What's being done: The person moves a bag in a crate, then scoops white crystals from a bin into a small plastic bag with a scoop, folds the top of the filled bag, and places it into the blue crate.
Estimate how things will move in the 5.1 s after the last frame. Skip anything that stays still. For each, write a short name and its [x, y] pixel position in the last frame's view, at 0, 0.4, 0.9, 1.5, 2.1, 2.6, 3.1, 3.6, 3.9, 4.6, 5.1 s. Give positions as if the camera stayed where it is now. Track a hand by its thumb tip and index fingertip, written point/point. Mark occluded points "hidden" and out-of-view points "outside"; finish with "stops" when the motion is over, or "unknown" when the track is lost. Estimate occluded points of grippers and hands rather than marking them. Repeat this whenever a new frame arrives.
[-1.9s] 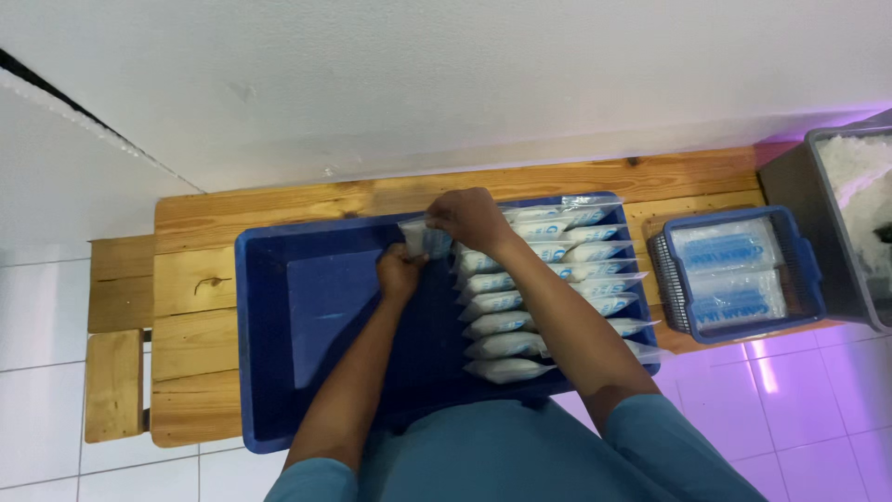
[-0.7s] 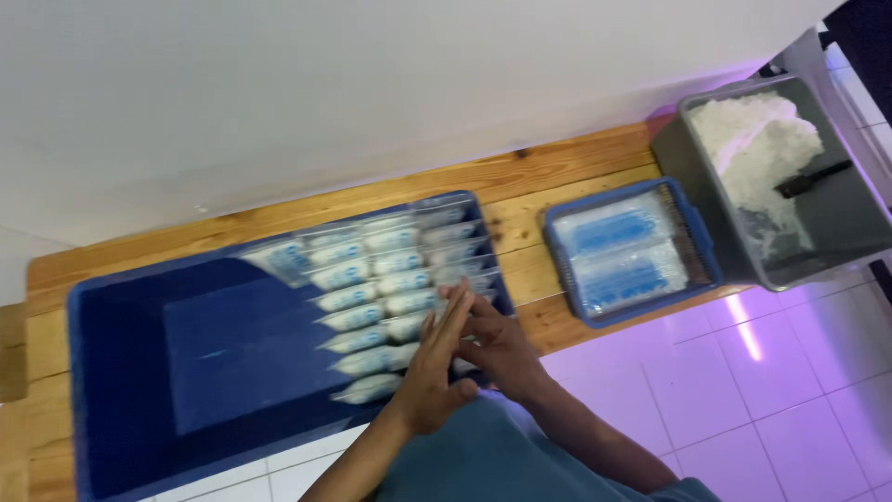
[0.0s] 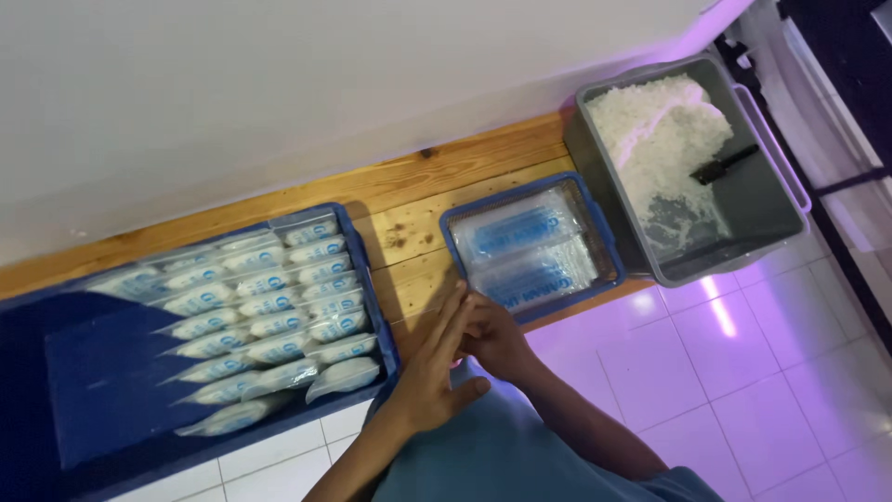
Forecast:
small clear plastic bag with blue print: [517, 230] [517, 230] [517, 230] [510, 230] [543, 223] [628, 245] [718, 246] [746, 229] [744, 225] [697, 230] [703, 226]
black scoop: [716, 169] [716, 169] [716, 169] [716, 169] [716, 169] [716, 169] [716, 169] [716, 169] [709, 173] [641, 269] [620, 230]
left hand: [489, 382]/[474, 296] [513, 381]/[500, 305] [552, 331]/[544, 300] [586, 301]/[573, 276] [594, 273]/[578, 206] [634, 275]/[630, 217] [707, 271]/[689, 212] [737, 250]/[732, 198] [768, 238]/[718, 190] [718, 244]/[669, 199] [727, 240]/[679, 198]
right hand: [447, 339]/[453, 342] [513, 285]/[502, 291] [547, 237]/[561, 214] [557, 220]/[556, 211] [582, 253]/[581, 239] [638, 255]/[625, 233] [731, 248]/[715, 228] [746, 240]/[735, 225] [717, 176]/[715, 157] [657, 262]/[660, 267] [642, 234]/[638, 233]

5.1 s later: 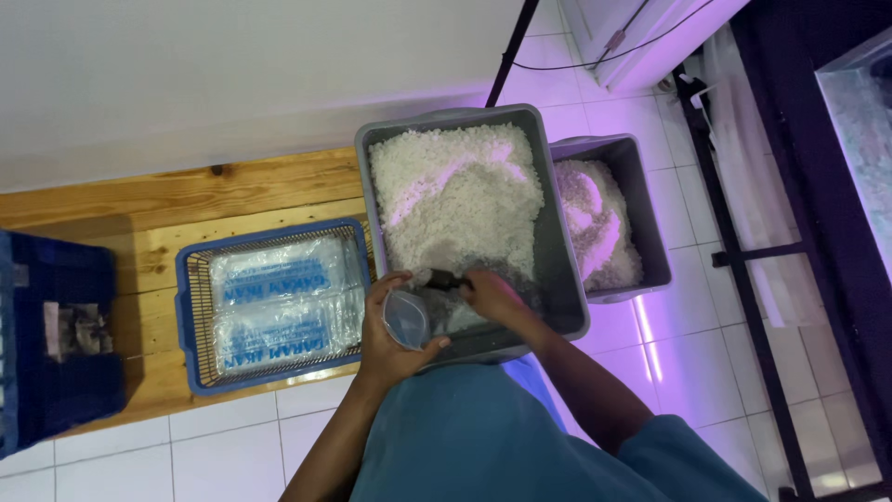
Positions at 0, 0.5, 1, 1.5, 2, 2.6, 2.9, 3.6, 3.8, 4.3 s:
small clear plastic bag with blue print: [406, 319] [448, 298] [450, 300] [434, 308] [424, 305] stops
black scoop: [440, 280] [500, 259] [455, 291] [509, 276] [487, 239] [497, 260] [455, 291] [511, 265] [494, 250] [492, 253]
left hand: [451, 335]/[398, 278] [482, 326]/[446, 265] [465, 319]/[444, 269] [461, 333]/[428, 277] [453, 323]/[422, 275] [454, 326]/[424, 276] [454, 323]/[425, 276] [450, 316]/[416, 271] stops
right hand: [461, 289]/[465, 285] [537, 262]/[533, 247] [473, 295]/[479, 290] [537, 285]/[540, 282] [500, 252]/[505, 244] [526, 270]/[527, 253] [478, 303]/[484, 286] [530, 275]/[537, 274] [511, 266]/[514, 265] [518, 259]/[515, 250]

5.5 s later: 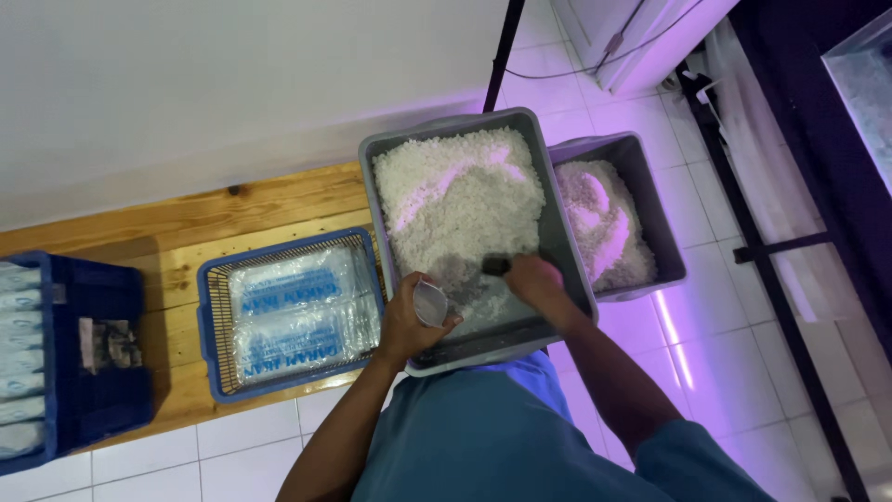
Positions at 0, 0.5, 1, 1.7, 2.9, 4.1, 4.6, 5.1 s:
black scoop: [496, 265] [487, 257] [454, 287] [499, 276] [435, 296] [481, 259] [440, 295] [507, 253]
right hand: [511, 276]/[522, 275] [509, 259]/[509, 253] [472, 293]/[479, 281] [514, 279]/[521, 277] [448, 304]/[451, 289] [508, 258]/[505, 247] [458, 302]/[467, 293] [521, 260]/[533, 258]

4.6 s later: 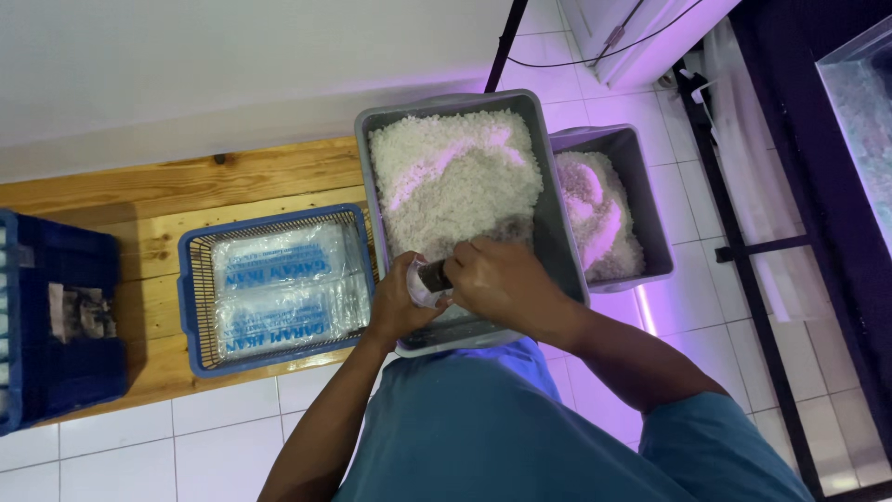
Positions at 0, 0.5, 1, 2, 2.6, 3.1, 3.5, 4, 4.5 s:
small clear plastic bag with blue print: [421, 286] [426, 283] [425, 285] [425, 285] [432, 287] [433, 288] [439, 286] stops
black scoop: [436, 275] [501, 238] [479, 228] [468, 255] [477, 223] [500, 243] [453, 279] [465, 283] [491, 271]
left hand: [448, 297]/[419, 256] [454, 302]/[419, 257] [452, 303]/[419, 259] [451, 300]/[417, 257] [456, 308]/[428, 260] [458, 308]/[428, 259] [463, 305]/[433, 254] [427, 272]/[428, 242] [458, 312]/[431, 267]
right hand: [454, 282]/[463, 274] [516, 245]/[528, 245] [495, 238]/[498, 233] [490, 270]/[503, 259] [484, 235]/[493, 233] [528, 247]/[527, 234] [472, 285]/[477, 278] [481, 285]/[483, 283] [518, 291]/[520, 263]

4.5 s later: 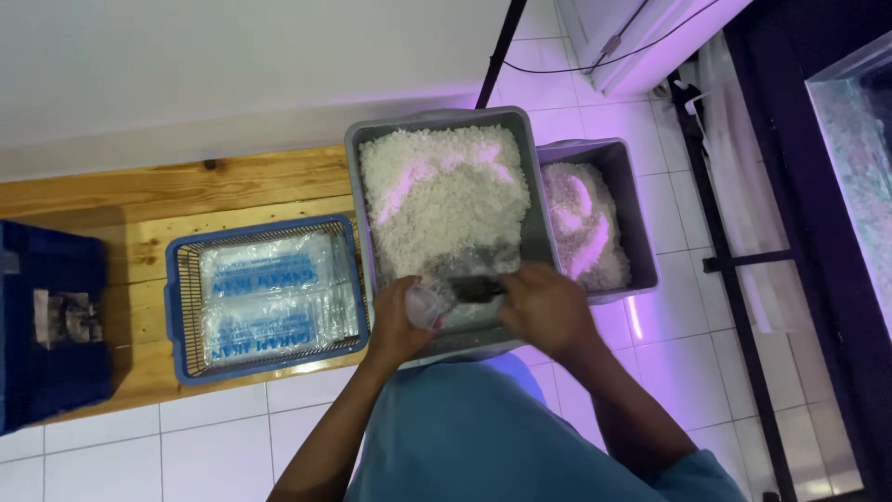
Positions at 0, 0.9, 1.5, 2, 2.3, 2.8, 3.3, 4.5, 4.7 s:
small clear plastic bag with blue print: [428, 303] [415, 317] [424, 313] [423, 316] [423, 316] [420, 317] stops
black scoop: [475, 289] [473, 249] [451, 300] [470, 275] [483, 269] [471, 258] [447, 302] [440, 250] [453, 248]
right hand: [501, 309]/[504, 282] [487, 262]/[491, 256] [472, 309]/[474, 292] [494, 289]/[502, 277] [500, 282]/[508, 282] [491, 263]/[497, 264] [467, 307]/[467, 288] [454, 258]/[457, 256] [472, 259]/[475, 250]

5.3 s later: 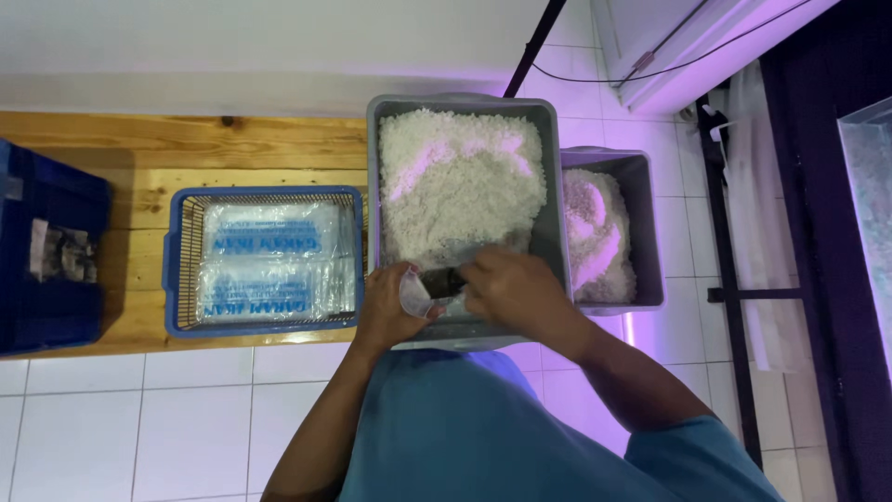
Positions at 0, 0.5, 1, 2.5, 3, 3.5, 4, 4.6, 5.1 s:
black scoop: [442, 282] [484, 262] [474, 223] [502, 253] [474, 236] [452, 273] [469, 256] [456, 234] [470, 261]
right hand: [466, 286]/[466, 275] [505, 272]/[513, 267] [484, 237]/[490, 242] [513, 266]/[518, 274] [494, 248]/[498, 241] [479, 280]/[482, 265] [497, 270]/[504, 261] [466, 247]/[472, 244] [501, 266]/[500, 251]

